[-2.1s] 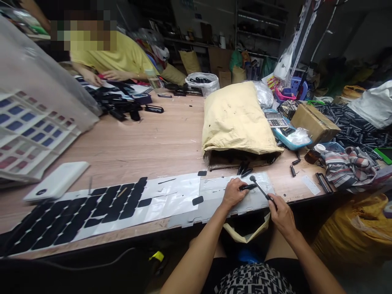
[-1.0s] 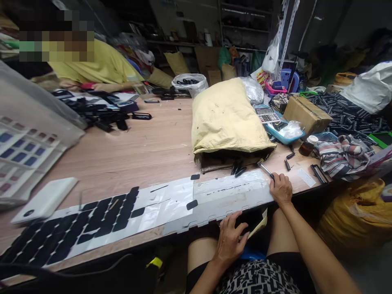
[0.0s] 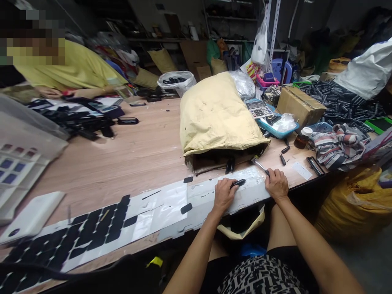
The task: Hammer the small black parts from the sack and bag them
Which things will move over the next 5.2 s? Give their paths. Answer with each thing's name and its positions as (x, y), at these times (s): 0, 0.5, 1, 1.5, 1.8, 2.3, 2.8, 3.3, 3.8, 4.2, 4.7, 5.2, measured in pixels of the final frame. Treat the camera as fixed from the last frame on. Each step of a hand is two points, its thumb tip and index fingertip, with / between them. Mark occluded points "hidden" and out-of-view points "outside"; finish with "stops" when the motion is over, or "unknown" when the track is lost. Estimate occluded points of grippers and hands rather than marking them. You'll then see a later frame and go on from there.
small metal hammer: (262, 168) (256, 180) (251, 188) (256, 175) (261, 166) (261, 167) (261, 167) (260, 166) (260, 167) (259, 173) (252, 191) (251, 187)
small black plastic part: (238, 183) (238, 184) (237, 184) (237, 183) (238, 184) (244, 218) hidden hidden hidden hidden hidden hidden
small black plastic part: (228, 167) (228, 167) (228, 167) (228, 167) (228, 167) (228, 167) (228, 166) (228, 175) (237, 185) stops
left hand: (236, 184)/(237, 181) (235, 186)/(238, 182) (235, 186)/(238, 183) (236, 185)/(238, 183) (237, 186)/(237, 183) (242, 218)/(243, 214) (229, 175)/(229, 173) (232, 177)/(232, 174) (238, 188)/(238, 184) stops
right hand: (268, 176)/(268, 171) (265, 190)/(262, 183) (260, 199)/(256, 192) (265, 185)/(263, 179) (267, 173)/(267, 168) (266, 175)/(267, 169) (266, 175)/(266, 169) (266, 175)/(266, 170) (266, 174)/(266, 169) (267, 183)/(265, 177) (262, 200)/(257, 195) (261, 195)/(257, 190)

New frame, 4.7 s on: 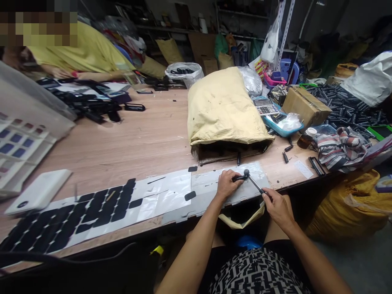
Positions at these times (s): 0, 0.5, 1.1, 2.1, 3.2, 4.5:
small metal hammer: (255, 185) (254, 180) (262, 161) (262, 163) (256, 180) (262, 164)
small black plastic part: (239, 158) (239, 158) (239, 158) (237, 160) (240, 177) (242, 176)
left hand: (242, 180)/(242, 177) (242, 179)/(241, 177) (241, 179)/(241, 176) (240, 162)/(237, 161) (241, 179)/(241, 176) (242, 178)/(241, 176)
right hand: (264, 194)/(260, 188) (264, 189)/(260, 184) (268, 170)/(268, 165) (267, 171)/(268, 166) (266, 190)/(262, 184) (269, 172)/(269, 167)

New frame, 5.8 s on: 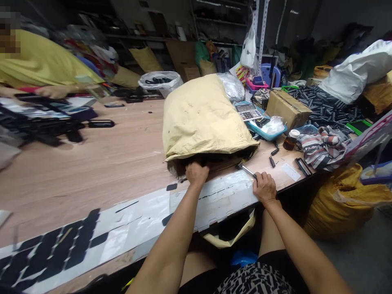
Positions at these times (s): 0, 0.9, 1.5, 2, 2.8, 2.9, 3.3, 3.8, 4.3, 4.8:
small metal hammer: (248, 171) (249, 172) (241, 192) (233, 197) (246, 171) stops
small black plastic part: hidden (226, 189) (225, 187) (227, 187) (228, 187) (228, 189) (227, 219) hidden hidden hidden
left hand: (208, 164)/(201, 162) (226, 192)/(225, 188) (227, 190)/(225, 189) (227, 190)/(224, 190) (227, 190)/(225, 188) (227, 191)/(226, 189) (229, 220)/(230, 216) (222, 183)/(222, 180) (215, 164)/(215, 159) (223, 191)/(225, 187)
right hand: (255, 181)/(256, 176) (256, 179)/(256, 173) (251, 202)/(246, 195) (246, 205)/(241, 199) (253, 178)/(252, 172) stops

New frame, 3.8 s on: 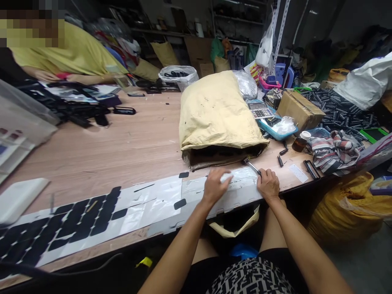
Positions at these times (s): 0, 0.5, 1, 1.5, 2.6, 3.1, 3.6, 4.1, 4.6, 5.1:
small metal hammer: (253, 167) (253, 168) (254, 168) (255, 169) (247, 185) (258, 166) stops
small black plastic part: hidden hidden (233, 183) (234, 181) (233, 180) (234, 181) (240, 220) hidden hidden hidden
left hand: (231, 176)/(232, 174) (225, 158)/(225, 154) (231, 185)/(233, 181) (235, 183)/(235, 180) (234, 182)/(235, 179) (235, 183)/(235, 180) (239, 223)/(241, 219) (211, 155)/(206, 159) (218, 164)/(213, 162) (233, 183)/(234, 180)
right hand: (260, 176)/(260, 171) (260, 177)/(260, 172) (260, 177)/(260, 171) (261, 177)/(260, 171) (256, 194)/(252, 188) (264, 175)/(264, 170) stops

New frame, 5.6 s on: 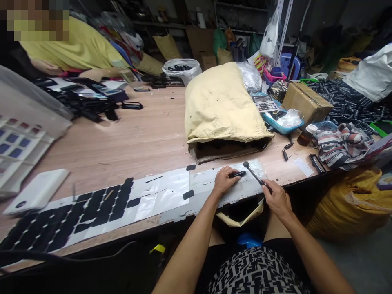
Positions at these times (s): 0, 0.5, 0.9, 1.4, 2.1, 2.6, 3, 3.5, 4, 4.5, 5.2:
small metal hammer: (255, 176) (250, 181) (257, 168) (260, 162) (260, 162) (260, 162) (260, 163) (260, 163) (254, 178) (247, 182) (260, 163)
small black plastic part: hidden hidden hidden hidden hidden hidden (235, 166) (240, 175) stops
left hand: (238, 177)/(239, 173) (239, 177)/(240, 174) (239, 177)/(240, 173) (240, 182)/(241, 178) (243, 198)/(245, 194) (220, 144)/(212, 144) (236, 168)/(237, 164) (240, 179)/(240, 175) (240, 179)/(241, 175) (239, 178)/(238, 167) (240, 179)/(242, 174)
right hand: (264, 185)/(260, 180) (259, 190)/(255, 184) (266, 178)/(264, 173) (267, 170)/(267, 165) (267, 171)/(268, 166) (267, 171)/(267, 167) (267, 171)/(267, 167) (268, 171)/(267, 166) (264, 188)/(259, 182) (258, 191)/(254, 186) (267, 171)/(267, 166)

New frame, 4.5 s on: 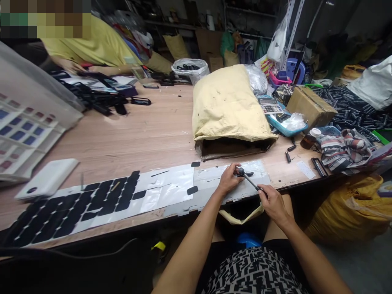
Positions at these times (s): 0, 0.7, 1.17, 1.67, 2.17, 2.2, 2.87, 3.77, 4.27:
small metal hammer: (251, 181) (264, 164) (262, 164) (262, 164) (262, 164) (262, 165) (262, 164) (256, 180) (254, 178)
small black plastic part: (244, 174) (244, 174) (247, 199) hidden hidden hidden hidden hidden hidden
left hand: (242, 178)/(241, 167) (243, 178)/(245, 174) (242, 201)/(246, 197) (238, 176)/(240, 171) unknown
right hand: (261, 191)/(257, 185) (270, 172)/(270, 167) (269, 173)/(269, 168) (269, 173)/(270, 169) (269, 174)/(269, 169) (269, 174)/(269, 169) (269, 173)/(269, 169) (265, 189)/(261, 184) (264, 187)/(260, 182)

